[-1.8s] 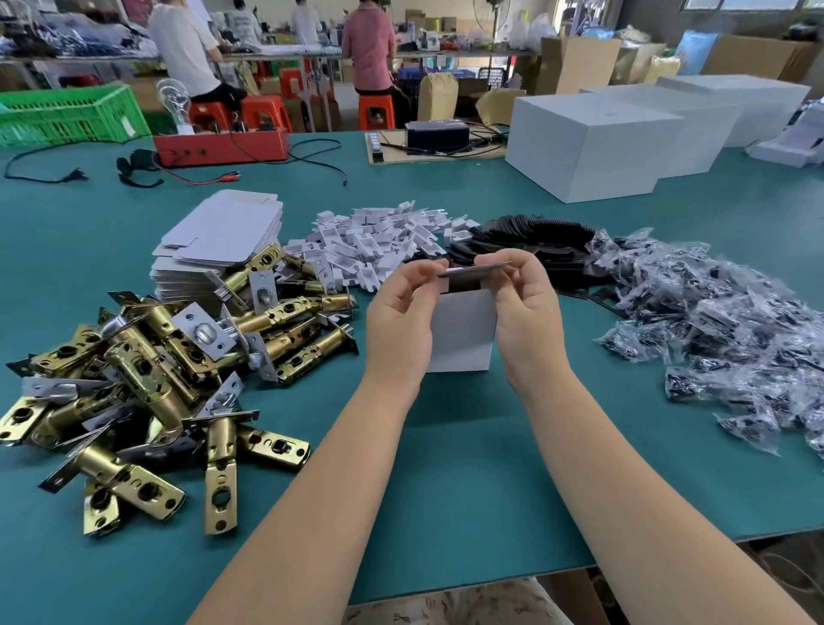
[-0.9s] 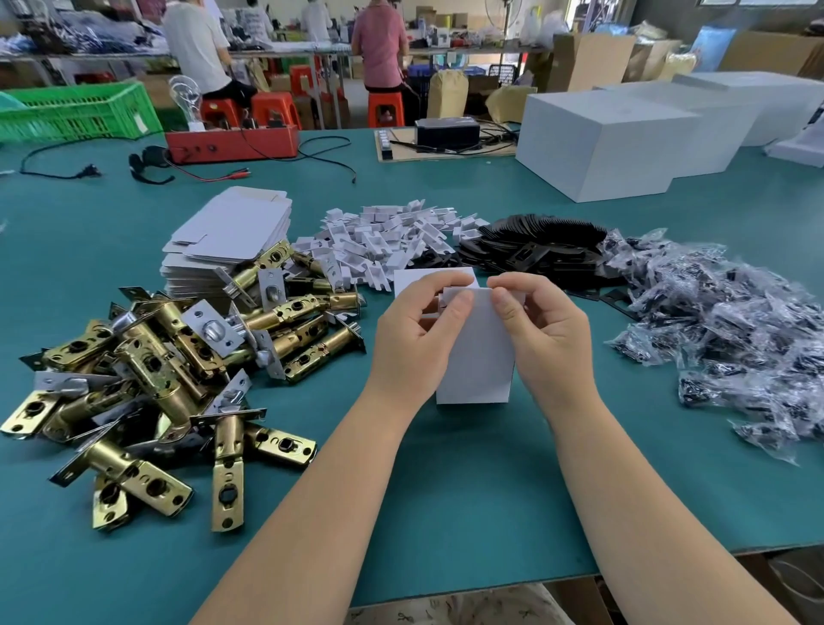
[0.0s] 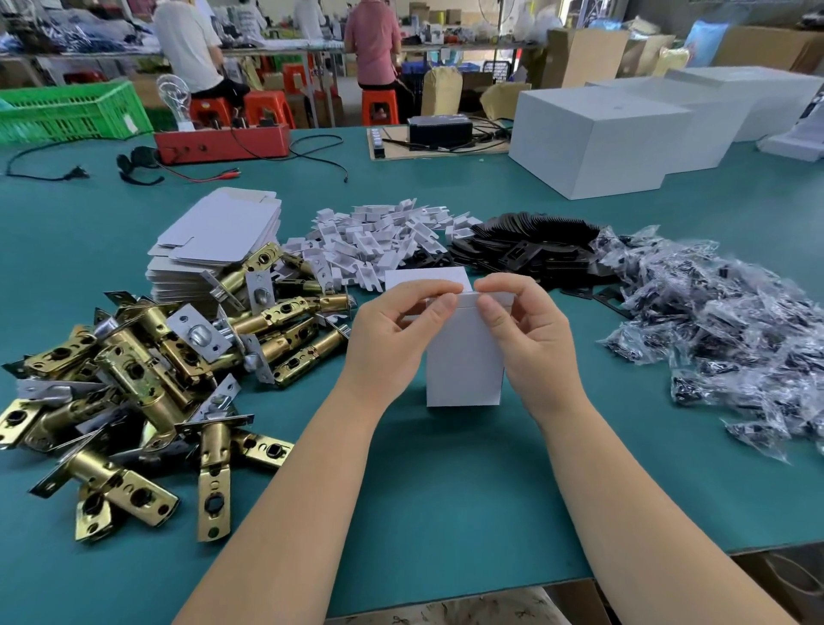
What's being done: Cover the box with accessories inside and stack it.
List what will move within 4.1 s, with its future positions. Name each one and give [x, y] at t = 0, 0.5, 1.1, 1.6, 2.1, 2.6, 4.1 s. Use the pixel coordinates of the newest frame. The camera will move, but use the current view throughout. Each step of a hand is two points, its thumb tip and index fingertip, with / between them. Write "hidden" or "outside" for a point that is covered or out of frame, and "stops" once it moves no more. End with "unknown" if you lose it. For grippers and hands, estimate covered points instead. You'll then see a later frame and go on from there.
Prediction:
small white cardboard box: [463, 350] [466, 349] [423, 293] [430, 281] [429, 270] [414, 281] [425, 273]
left hand: [454, 295]/[466, 283] [464, 341]/[459, 280] [398, 294]/[374, 274] [438, 318]/[369, 266] [427, 318]/[373, 281] [403, 317]/[397, 297] [423, 325]/[389, 286]
right hand: [479, 300]/[476, 288] [451, 322]/[475, 265] [425, 333]/[467, 287] [447, 328]/[471, 269] [455, 306]/[470, 274] [446, 321]/[454, 283] [439, 323]/[460, 282]

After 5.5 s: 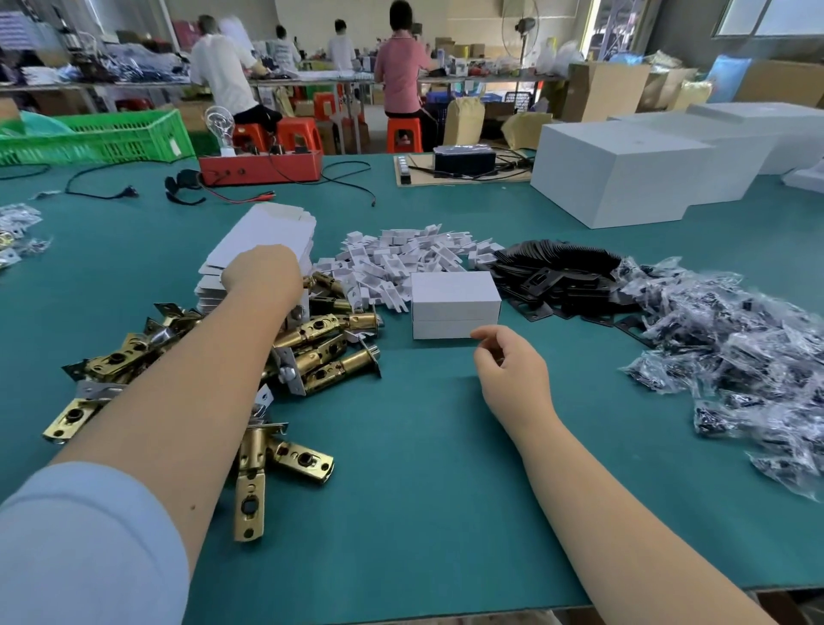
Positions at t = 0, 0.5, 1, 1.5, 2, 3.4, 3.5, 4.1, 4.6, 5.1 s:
small white cardboard box: [268, 232] [344, 209] [485, 333] [477, 335] [476, 334] [478, 340] [478, 338] [471, 323] [460, 337] [472, 360]
left hand: [276, 278]/[277, 279] [296, 230]/[312, 228] [462, 373]/[438, 326] [444, 361]/[448, 335] [446, 360]/[445, 332] [458, 394]/[470, 354] [456, 394]/[468, 355] [450, 370]/[435, 324] [440, 344]/[450, 371] [451, 352]/[464, 366]
right hand: [482, 347]/[470, 334] [472, 340]/[465, 326] [509, 344]/[497, 326] [490, 353]/[508, 308] [476, 368]/[503, 311] [487, 368]/[487, 322] [485, 371]/[483, 324] [486, 370]/[512, 288] [466, 383]/[470, 306] [502, 336]/[503, 372]

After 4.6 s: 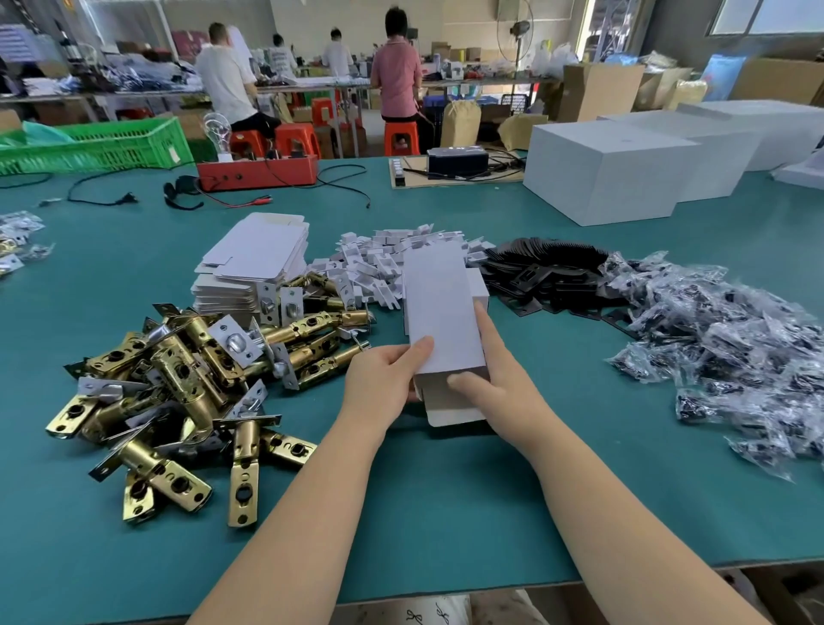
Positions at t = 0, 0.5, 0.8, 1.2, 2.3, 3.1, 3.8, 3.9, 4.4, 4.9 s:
small white cardboard box: [444, 329] [458, 352] [453, 357] [431, 375] [453, 365] [463, 380] [432, 344] [446, 327] [427, 349] [423, 351]
left hand: [428, 337]/[438, 363] [439, 345]/[451, 358] [431, 334]/[447, 360] [386, 319]/[404, 347] [425, 366]/[432, 305] [434, 363]/[461, 324] [407, 330]/[396, 297] [401, 322]/[392, 292] [381, 311]/[396, 307] [389, 326]/[391, 319]
right hand: [452, 373]/[455, 299] [488, 329]/[490, 364] [486, 331]/[499, 369] [452, 353]/[460, 362] [464, 359]/[470, 298] [473, 346]/[467, 333] [442, 372]/[408, 373] [442, 368]/[425, 340] [433, 393]/[448, 315] [443, 399]/[438, 321]

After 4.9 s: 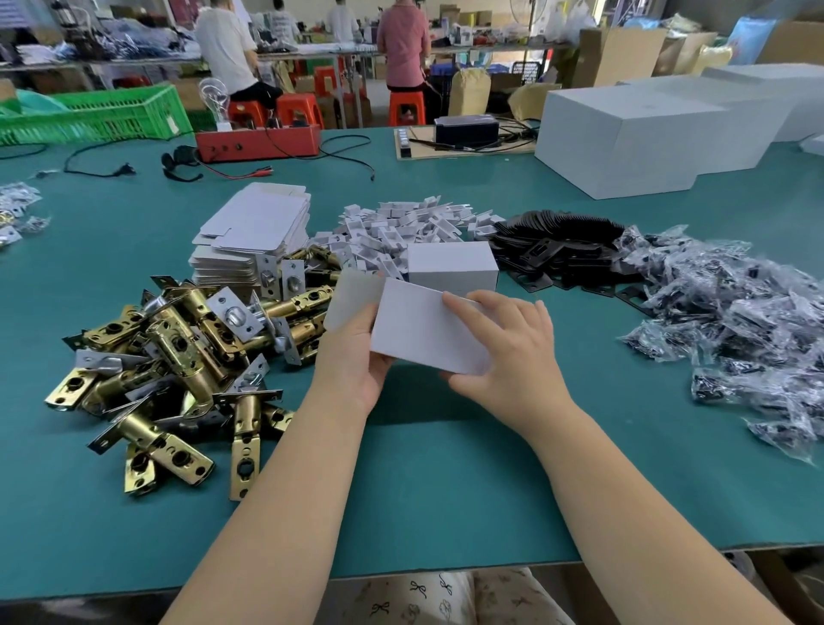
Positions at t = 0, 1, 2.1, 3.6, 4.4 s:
small white cardboard box: [429, 326] [442, 325] [446, 329] [467, 326] [454, 326]
left hand: [393, 300]/[395, 293] [385, 288]/[410, 278] [404, 293]/[404, 266] [438, 295]/[456, 293] [408, 289]/[419, 266]
right hand: [448, 376]/[445, 295] [458, 367]/[458, 294] [454, 369]/[463, 296] [493, 306]/[515, 257] [494, 309]/[487, 294]

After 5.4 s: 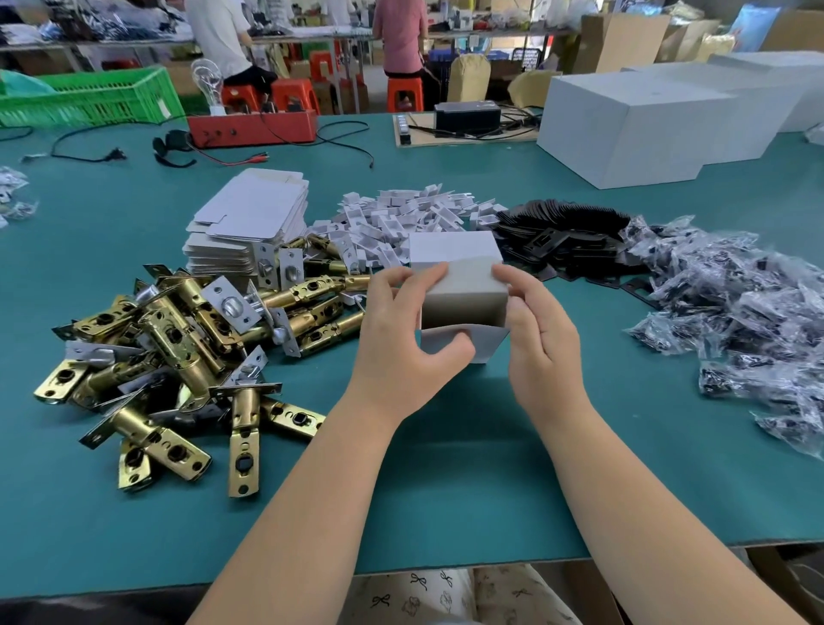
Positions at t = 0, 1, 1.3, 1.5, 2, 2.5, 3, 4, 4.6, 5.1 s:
small white cardboard box: [463, 325] [464, 325] [459, 325] [458, 325] [457, 324] [455, 325] [463, 328] [452, 314] [451, 313] [463, 328]
brass door latch: [297, 294] [297, 294] [297, 294] [313, 286] [361, 260] [436, 221] [454, 238] [443, 282] stops
left hand: [459, 333]/[445, 267] [484, 335]/[451, 295] [377, 299]/[408, 288] [333, 290]/[326, 277] [296, 256]/[293, 242] [432, 163]/[414, 144] [470, 233]/[447, 200] [399, 240]/[369, 242] [419, 175]/[414, 179] [475, 260]/[474, 266]
right hand: [511, 299]/[492, 267] [458, 324]/[477, 290] [457, 322]/[478, 285] [455, 320]/[480, 282] [459, 312]/[495, 269] [453, 318]/[492, 270] [459, 314]/[486, 279] [462, 313]/[470, 285] stops

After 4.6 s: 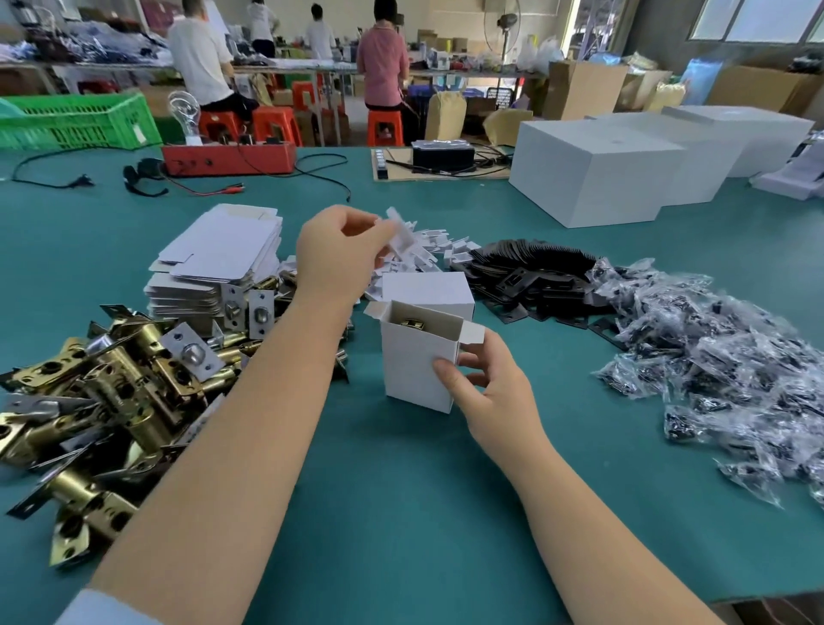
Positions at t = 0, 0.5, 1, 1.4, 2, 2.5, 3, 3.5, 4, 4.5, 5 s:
small white cardboard box: [421, 361] [433, 377] [425, 368] [429, 367] [428, 364] [428, 366] [428, 366] [428, 365] [427, 366] [427, 364] [425, 372]
black strike plate: hidden hidden hidden hidden hidden hidden [507, 315] [512, 313] [508, 295] [485, 256] [396, 325]
left hand: [390, 223]/[385, 226] [444, 311]/[443, 316] [429, 349]/[409, 309] [427, 338]/[414, 329] [427, 336]/[415, 327] [426, 336]/[413, 330] [428, 338]/[412, 326] [426, 336]/[409, 331] [411, 329]/[410, 319] [403, 324]/[401, 312] [424, 373]/[409, 346]
right hand: [434, 355]/[445, 330] [436, 357]/[445, 336] [457, 363]/[438, 331] [506, 322]/[501, 307] [516, 303]/[511, 291] [500, 307]/[511, 318] [511, 320]/[511, 300] [510, 308]/[520, 308] [483, 311]/[495, 304] [491, 251]/[491, 243] [418, 314]/[397, 317]

